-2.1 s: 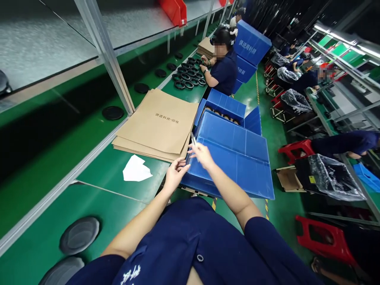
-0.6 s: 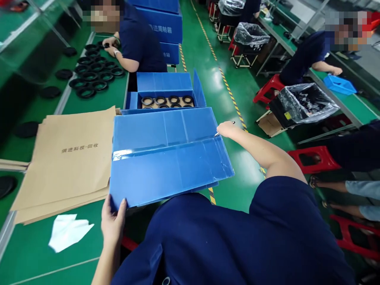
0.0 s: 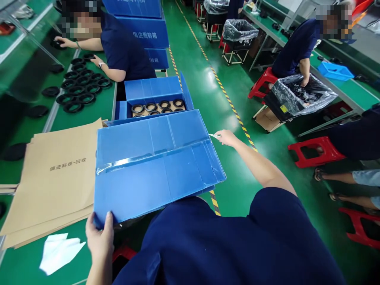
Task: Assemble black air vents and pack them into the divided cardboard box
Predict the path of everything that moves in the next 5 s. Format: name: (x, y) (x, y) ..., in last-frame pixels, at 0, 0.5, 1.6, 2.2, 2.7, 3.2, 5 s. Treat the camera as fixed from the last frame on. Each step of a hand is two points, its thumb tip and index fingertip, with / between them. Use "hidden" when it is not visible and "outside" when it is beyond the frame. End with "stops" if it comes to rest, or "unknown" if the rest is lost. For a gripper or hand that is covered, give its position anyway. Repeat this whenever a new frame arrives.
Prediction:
blue corrugated plastic box: (156, 162) hidden (117, 186) (98, 190) (96, 196) (97, 190) (180, 230)
white utility knife: (216, 136) (221, 150) (110, 165) (92, 163) (76, 238) outside outside
right hand: (218, 138)/(214, 137) (224, 151)/(218, 149) (83, 169)/(93, 174) (67, 166)/(77, 168) (13, 261)/(16, 255) (116, 174)/(129, 173) (228, 265)/(218, 267)

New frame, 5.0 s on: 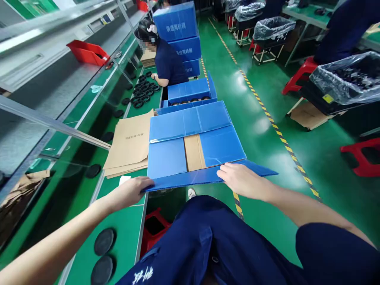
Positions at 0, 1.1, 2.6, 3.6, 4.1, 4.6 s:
blue corrugated plastic box: (195, 150) (191, 160) (177, 151) (168, 156) (181, 149) (180, 147)
right hand: (225, 177)/(219, 179) (196, 159)/(198, 155) (244, 138)/(242, 126) (185, 133)/(186, 135) unknown

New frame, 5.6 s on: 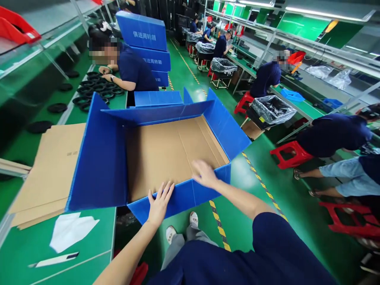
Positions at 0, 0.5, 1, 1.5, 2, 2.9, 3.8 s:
blue corrugated plastic box: (169, 157) (173, 173) (175, 162) (176, 162) (177, 165) (178, 165) (176, 168)
left hand: (163, 199)/(174, 186) (172, 195)/(168, 181) (154, 129)/(150, 123) (156, 105)/(137, 99) (150, 115)/(137, 108) (141, 119)/(140, 117) (117, 127)/(121, 111)
right hand: (195, 173)/(194, 161) (213, 147)/(216, 145) (208, 149)/(216, 145) (209, 148)/(216, 143) (193, 149)/(194, 147) (201, 148)/(202, 141) (186, 126)/(192, 117)

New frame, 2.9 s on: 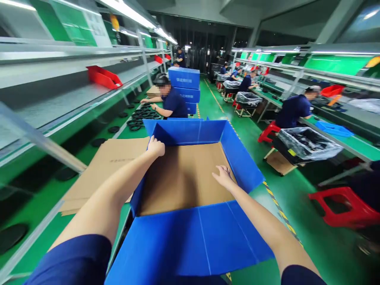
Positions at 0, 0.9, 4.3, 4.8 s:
blue corrugated plastic box: (190, 186) (187, 189) (179, 230) (179, 230)
brown cardboard sheet: (187, 177) (187, 177) (190, 120) (113, 159)
left hand: (169, 140)/(169, 138) (151, 145)/(157, 133) (46, 186)/(63, 181) (92, 185)/(98, 185)
right hand: (215, 173)/(217, 167) (204, 151)/(211, 143) unknown

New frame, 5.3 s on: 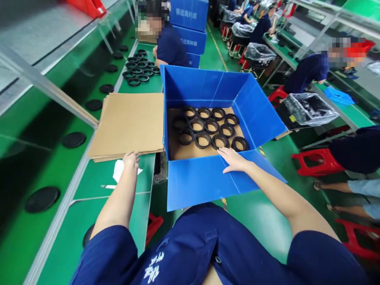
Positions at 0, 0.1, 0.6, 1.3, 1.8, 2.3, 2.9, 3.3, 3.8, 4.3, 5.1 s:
blue corrugated plastic box: (214, 135) (214, 133) (219, 132) (176, 138) stops
black round louvered vent cover: (42, 199) (42, 199) (42, 199) (42, 199) (42, 199) (31, 259) outside outside outside outside outside
left hand: (139, 150)/(139, 149) (140, 159)/(138, 158) (204, 163)/(196, 164) outside outside outside unknown
right hand: (224, 172)/(217, 152) (221, 171)/(215, 155) (215, 162)/(219, 157) (151, 220)/(143, 206) (83, 274)/(81, 270) unknown

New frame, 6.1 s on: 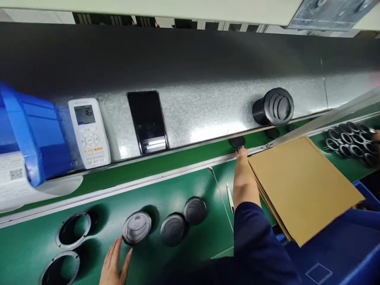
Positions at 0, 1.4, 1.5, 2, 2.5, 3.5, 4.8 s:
black round louvered vent cover: (137, 227) (137, 227) (137, 227) (137, 227) (137, 227) (112, 268) outside
black round louvered vent cover: (237, 142) (96, 273) (97, 272) (121, 275) (92, 257) outside outside
black plastic mounting ring: (138, 230) (138, 230) (138, 230) (138, 230) (138, 230) (111, 272) hidden
black plastic mounting ring: (60, 269) (60, 269) (60, 269) (60, 269) outside outside hidden
left hand: (129, 255)/(120, 234) outside outside outside outside outside outside
right hand: (239, 136)/(235, 137) outside outside outside outside outside/(103, 249) outside

